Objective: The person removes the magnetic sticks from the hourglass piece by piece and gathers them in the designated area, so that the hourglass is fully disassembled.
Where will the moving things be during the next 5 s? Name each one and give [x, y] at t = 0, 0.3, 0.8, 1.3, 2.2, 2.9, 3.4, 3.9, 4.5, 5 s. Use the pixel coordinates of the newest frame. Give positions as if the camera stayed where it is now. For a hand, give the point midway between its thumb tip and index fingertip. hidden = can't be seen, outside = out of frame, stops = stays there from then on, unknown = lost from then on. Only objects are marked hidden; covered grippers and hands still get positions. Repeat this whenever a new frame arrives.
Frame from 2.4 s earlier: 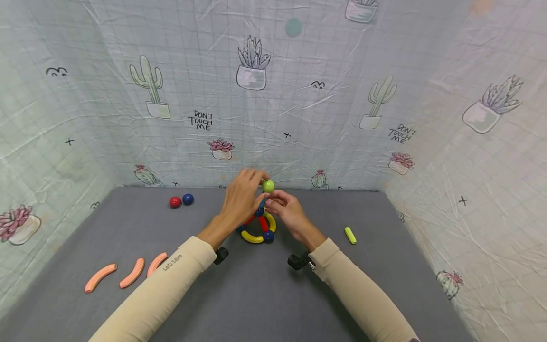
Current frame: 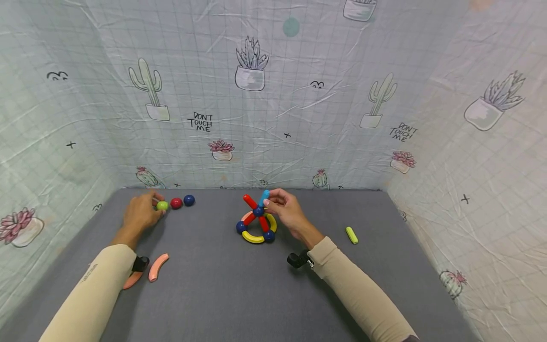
short light blue stick: [264, 198] [265, 197] [264, 197] [264, 198] [264, 197] [287, 199] [317, 207] [337, 218] [339, 224] [340, 226]
left hand: [161, 206] [162, 206] [188, 196] [234, 204] [257, 207] stops
right hand: [262, 200] [262, 200] [262, 199] [262, 198] [263, 197] [284, 202] [315, 211] [335, 220] [338, 226] [308, 213]

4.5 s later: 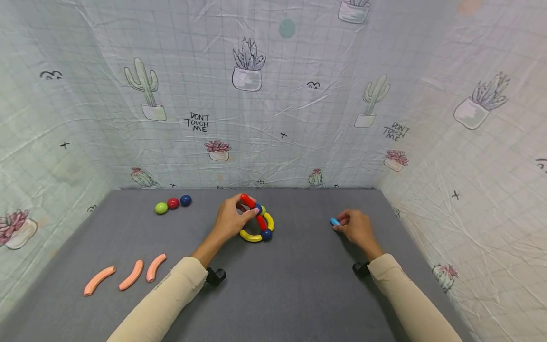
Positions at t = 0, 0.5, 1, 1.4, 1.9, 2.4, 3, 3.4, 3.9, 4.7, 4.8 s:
short red stick: [248, 200] [248, 200] [248, 200] [247, 199] [249, 198] [263, 193] [306, 202] [332, 205] [348, 215] [349, 220] [350, 221]
right hand: [334, 224] [305, 212] [259, 204] [246, 202] [247, 201] [261, 196] [305, 204] [332, 209] [348, 219] [311, 205] [300, 205]

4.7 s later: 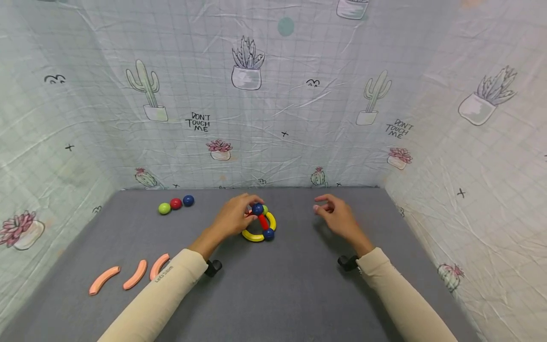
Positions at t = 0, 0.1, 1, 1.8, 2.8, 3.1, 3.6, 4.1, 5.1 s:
dark blue magnetic ball: [257, 209] [257, 209] [262, 212] [263, 212] [242, 206] [216, 204] [171, 203] [149, 210] hidden
left hand: [259, 212] [259, 212] [263, 214] [264, 215] [244, 208] [218, 204] [170, 203] [148, 210] [171, 201]
right hand: [312, 204] [301, 205] [261, 206] [261, 210] [257, 210] stops

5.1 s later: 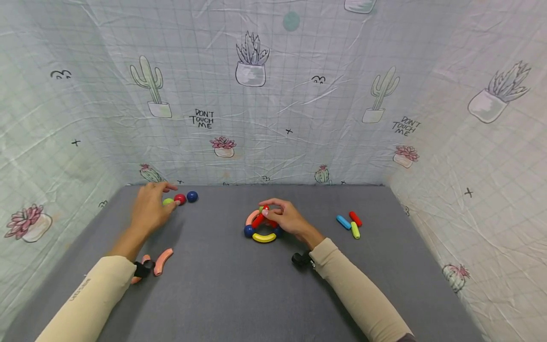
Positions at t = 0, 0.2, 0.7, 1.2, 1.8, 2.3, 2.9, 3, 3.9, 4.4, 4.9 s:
short red stick: [273, 223] [273, 223] [272, 221] [271, 218] [282, 213] [328, 216] [334, 218] [335, 218] [337, 222] stops
short red stick: [257, 220] [257, 220] [257, 220] [257, 220] [257, 220] [257, 220] [257, 220] [257, 220] [257, 223] [259, 223] [272, 219]
left hand: [175, 197] [196, 199] [250, 222] [253, 230] stops
right hand: [260, 210] [260, 210] [263, 215] [269, 223] [280, 216] [327, 219] [329, 219] [319, 218] [258, 222] [258, 224] [270, 220]

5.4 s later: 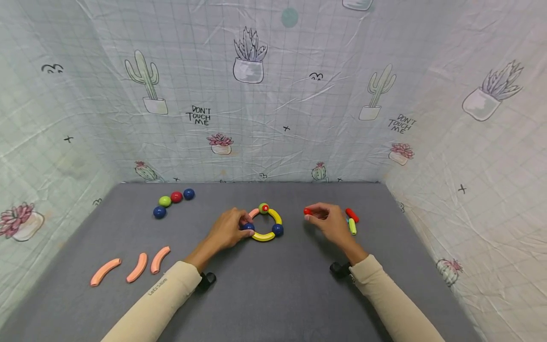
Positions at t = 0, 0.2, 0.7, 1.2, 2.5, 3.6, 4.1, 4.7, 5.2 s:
short red stick: [309, 212] [321, 215] [327, 216] [334, 223] stops
short red stick: [265, 208] [265, 208] [265, 208] [265, 208] [316, 219] [325, 219] stops
dark blue magnetic ball: [249, 227] [249, 227] [249, 227] [249, 227] [249, 227] [248, 226] [249, 226] [244, 220] [244, 211]
left hand: [251, 230] [251, 229] [251, 230] [251, 230] [251, 229] [251, 229] [251, 228] [247, 222] [247, 212]
right hand: [304, 215] [316, 216] [323, 217] [274, 211] [310, 214] [263, 233] [258, 240] [268, 231] [273, 234]

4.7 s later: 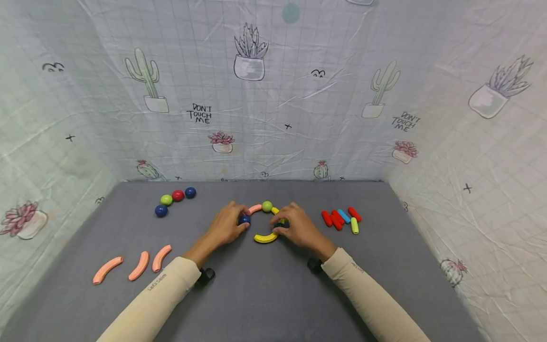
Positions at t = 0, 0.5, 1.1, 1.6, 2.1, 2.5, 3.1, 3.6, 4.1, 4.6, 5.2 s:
curved yellow stick: [266, 239] [266, 242] [268, 241] [265, 244] [242, 242] [208, 245] [173, 255] [169, 258] [165, 261] stops
curved yellow stick: [276, 211] [280, 213] [282, 215] [282, 217] [285, 222] [284, 223] [284, 228] [276, 238] [267, 246] [263, 245] [263, 245]
curved pink stick: [255, 208] [259, 204] [259, 204] [261, 204] [265, 203] [265, 203] [269, 205] [276, 207] [279, 214] [282, 215] hidden
green magnetic ball: [267, 206] [272, 207] [273, 207] [274, 208] [278, 210] [278, 209] [281, 214] [284, 221] [280, 232] stops
dark blue magnetic ball: [245, 219] [245, 210] [246, 210] [247, 209] [251, 206] [251, 206] [255, 205] [266, 204] [272, 209] [276, 210] [279, 212]
dark blue magnetic ball: [280, 226] [280, 230] [279, 231] [277, 232] [276, 235] [275, 235] [273, 238] [261, 239] [251, 243] [245, 238] [200, 211]
left hand: [248, 221] [248, 211] [271, 242] [269, 244] [246, 243] [212, 245] [177, 256] [212, 240] [258, 246] [250, 241] [204, 213]
right hand: [269, 231] [274, 233] [279, 230] [277, 231] [278, 227] [280, 219] [277, 218] [275, 227] [274, 237] stops

